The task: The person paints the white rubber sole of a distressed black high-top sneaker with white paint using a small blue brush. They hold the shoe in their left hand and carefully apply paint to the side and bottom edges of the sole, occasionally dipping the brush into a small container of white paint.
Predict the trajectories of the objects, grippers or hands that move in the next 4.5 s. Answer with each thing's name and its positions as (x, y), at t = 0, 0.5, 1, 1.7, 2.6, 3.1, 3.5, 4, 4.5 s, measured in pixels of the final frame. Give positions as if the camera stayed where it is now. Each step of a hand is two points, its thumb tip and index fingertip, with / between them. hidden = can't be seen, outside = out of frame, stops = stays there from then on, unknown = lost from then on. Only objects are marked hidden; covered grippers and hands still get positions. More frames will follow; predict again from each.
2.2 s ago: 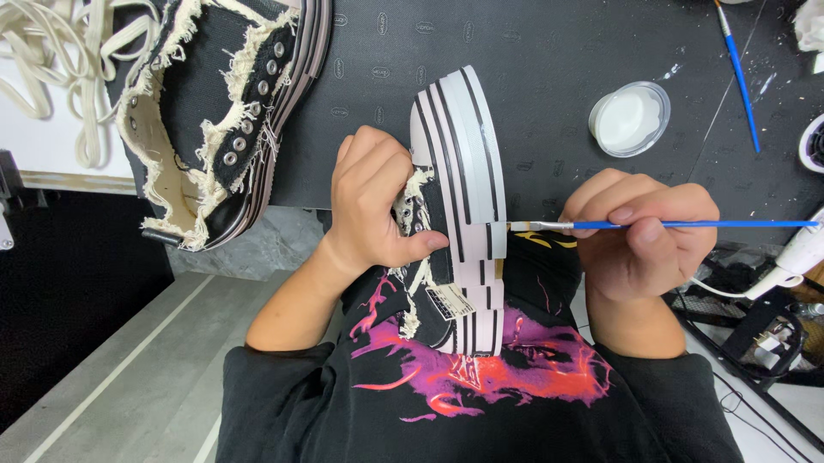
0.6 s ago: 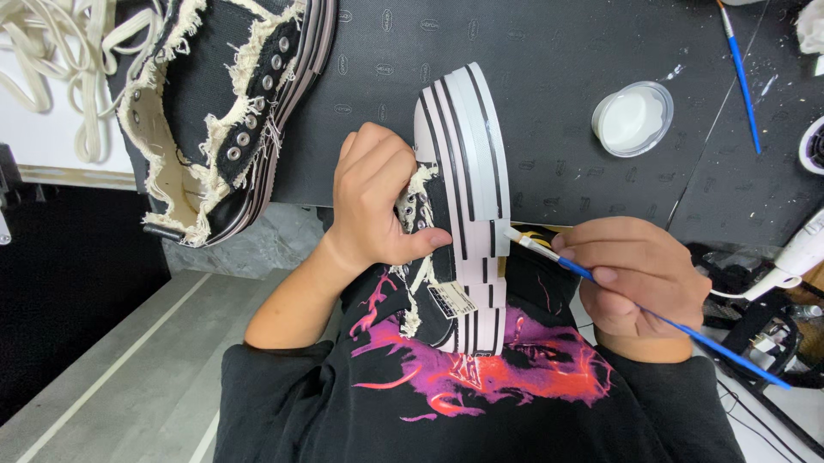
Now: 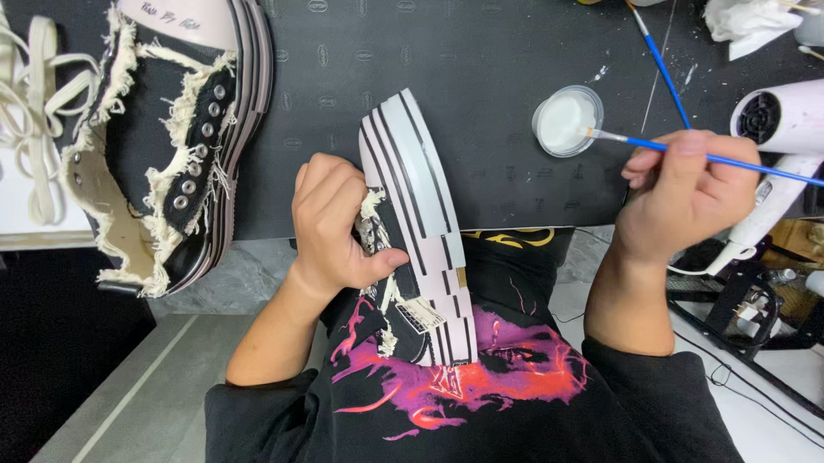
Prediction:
small blue paintbrush: (708, 157) (706, 163) (589, 316) (560, 328) (560, 340) (564, 355) (565, 352) stops
right hand: (699, 121)/(683, 139) (697, 137)/(690, 149) (546, 304)/(556, 278) (510, 317)/(526, 290) (512, 331)/(529, 300) (520, 352)/(538, 316) (519, 347)/(536, 313) (527, 346)/(541, 315) (531, 351)/(541, 316)

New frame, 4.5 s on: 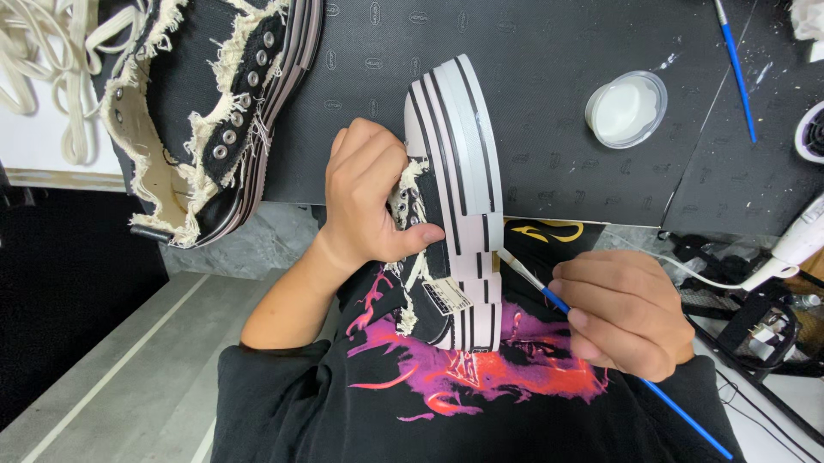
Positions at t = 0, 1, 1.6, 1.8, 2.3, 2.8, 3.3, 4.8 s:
black frayed sneaker with striped sole: (447, 211) (452, 211) (505, 183) stops
small blue paintbrush: (613, 352) (779, 282) (658, 273) (655, 263) (621, 263) (634, 266) (635, 272) (602, 270)
left hand: (446, 237)/(398, 172) (407, 192)/(427, 165) (462, 223)/(467, 209) (466, 226)/(471, 220) (467, 222)/(473, 214) stops
right hand: (569, 350)/(583, 314) (807, 297)/(758, 260) (619, 261)/(631, 236) (617, 249)/(629, 228) (577, 238)/(594, 225) (585, 236)/(588, 228) (590, 246)/(595, 238) (556, 236)/(572, 226)

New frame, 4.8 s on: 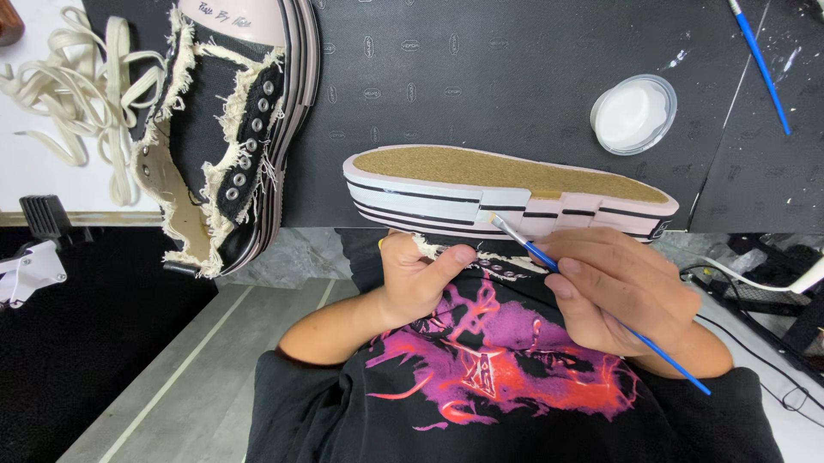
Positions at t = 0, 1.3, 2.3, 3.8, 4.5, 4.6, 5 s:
small blue paintbrush: (599, 302) (617, 311) (629, 310) (603, 303) (605, 313) (609, 314) (614, 316)
right hand: (553, 266)/(566, 258) (567, 279)/(587, 266) (590, 276)/(591, 268) (556, 273)/(570, 259) (575, 274)/(589, 267) (578, 275)/(593, 270) (584, 276)/(596, 274)

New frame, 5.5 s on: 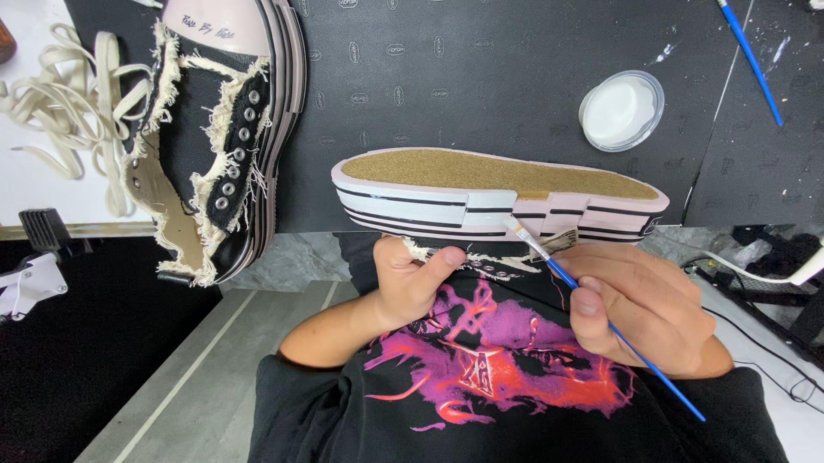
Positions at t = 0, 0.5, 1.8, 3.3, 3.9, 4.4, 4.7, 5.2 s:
small blue paintbrush: (604, 318) (602, 317) (618, 310) (650, 286) (643, 297) (640, 298) (642, 301) (636, 299)
right hand: (576, 279)/(585, 274) (571, 278)/(586, 274) (577, 269)/(575, 265) (622, 247)/(589, 250) (609, 259)/(606, 259) (601, 249)/(593, 254) (606, 262)/(613, 267) (595, 249)/(590, 249)

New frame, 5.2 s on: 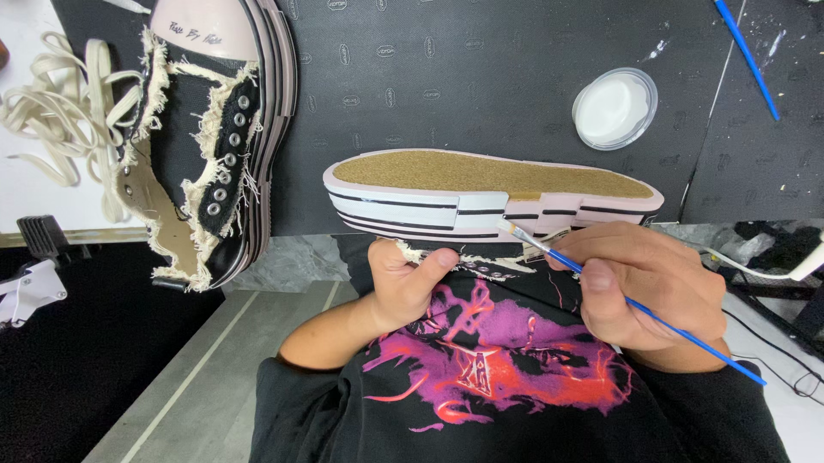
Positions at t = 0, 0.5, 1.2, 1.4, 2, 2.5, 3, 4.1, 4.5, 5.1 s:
black frayed sneaker with striped sole: (489, 213) (489, 212) (489, 212) (489, 212) (490, 213) (490, 213) (490, 213) (419, 196) (426, 185) (426, 186)
small blue paintbrush: (630, 301) (597, 312) (608, 313) (606, 315) (608, 306) (616, 311) (607, 307) outside (795, 176) (717, 136)
left hand: (449, 252)/(459, 240) (448, 251)/(458, 241) (449, 251)/(457, 241) (447, 251)/(457, 240) (450, 251)/(459, 240) (451, 252)/(460, 242) (451, 251)/(461, 239) (388, 184)/(413, 193) (396, 169)/(409, 182) (397, 183)/(405, 178)
right hand: (587, 250)/(584, 250) (558, 275)/(569, 270) (571, 269)/(583, 269) (567, 274)/(578, 270) (553, 271)/(559, 269) (560, 271)/(558, 271) (550, 271)/(553, 267) outside/(796, 180) (748, 139)/(752, 146) (655, 109)/(678, 126)

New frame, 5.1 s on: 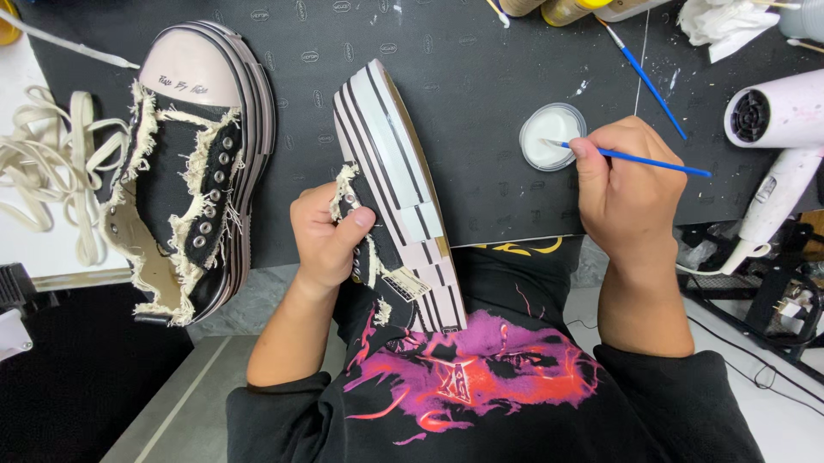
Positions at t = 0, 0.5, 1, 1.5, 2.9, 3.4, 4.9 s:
small blue paintbrush: (624, 157) (645, 260) (529, 311) (514, 308) (504, 310) (515, 331) (509, 336)
left hand: (367, 210)/(374, 207) (386, 208)/(393, 205) (388, 211)/(397, 210) (390, 211)/(397, 213) (393, 208)/(400, 207) (394, 207)/(398, 213) (392, 208)/(399, 206)
right hand: (575, 138)/(595, 151) (644, 258)/(642, 235) (490, 287)/(509, 274) (479, 282)/(493, 274) (470, 277)/(484, 274) (477, 295)/(493, 289) (476, 311)/(494, 302)

